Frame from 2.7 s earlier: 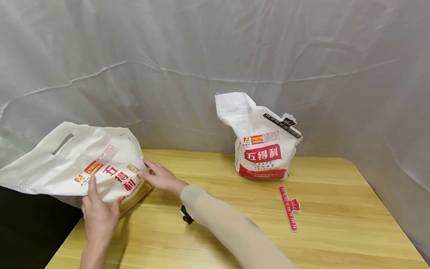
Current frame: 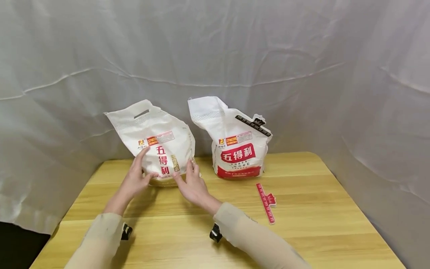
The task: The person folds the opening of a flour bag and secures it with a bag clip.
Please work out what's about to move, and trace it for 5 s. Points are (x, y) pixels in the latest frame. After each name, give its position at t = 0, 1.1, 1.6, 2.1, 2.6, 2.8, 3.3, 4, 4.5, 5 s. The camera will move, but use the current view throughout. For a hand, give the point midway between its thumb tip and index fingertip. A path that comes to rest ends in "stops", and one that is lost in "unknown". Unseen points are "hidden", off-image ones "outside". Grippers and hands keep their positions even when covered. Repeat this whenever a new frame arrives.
left hand: (154, 161) (148, 158) (139, 145) (152, 121) (159, 109) (161, 109) (159, 109) (152, 113) (147, 124) (152, 130)
right hand: (184, 165) (192, 166) (196, 153) (197, 136) (190, 127) (189, 126) (189, 123) (189, 125) (187, 131) (184, 139)

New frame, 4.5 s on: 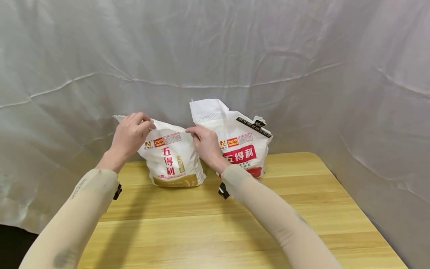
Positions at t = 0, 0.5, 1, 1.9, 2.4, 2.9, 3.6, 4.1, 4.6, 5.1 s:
left hand: (151, 126) (156, 132) (161, 130) stops
right hand: (190, 133) (187, 141) (185, 141) (187, 134) (189, 134) (189, 135) (190, 136) (192, 138) (208, 143) (231, 149)

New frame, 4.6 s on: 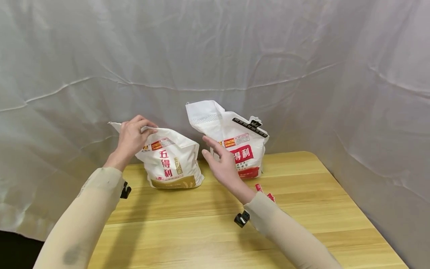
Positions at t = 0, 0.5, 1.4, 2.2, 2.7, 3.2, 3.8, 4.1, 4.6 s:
red bag clip: (265, 194) (265, 194) (265, 194) (265, 194) (265, 194) (267, 203) (271, 205) stops
right hand: (205, 143) (227, 149) (263, 167) (275, 187) (274, 194) (272, 197) stops

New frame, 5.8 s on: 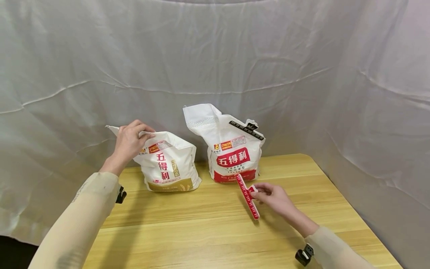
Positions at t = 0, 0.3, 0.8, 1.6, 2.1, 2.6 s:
red bag clip: (249, 196) (240, 189) (230, 178) (219, 166) (210, 158) hidden
right hand: (253, 191) (246, 184) (237, 175) (226, 162) (217, 154) unknown

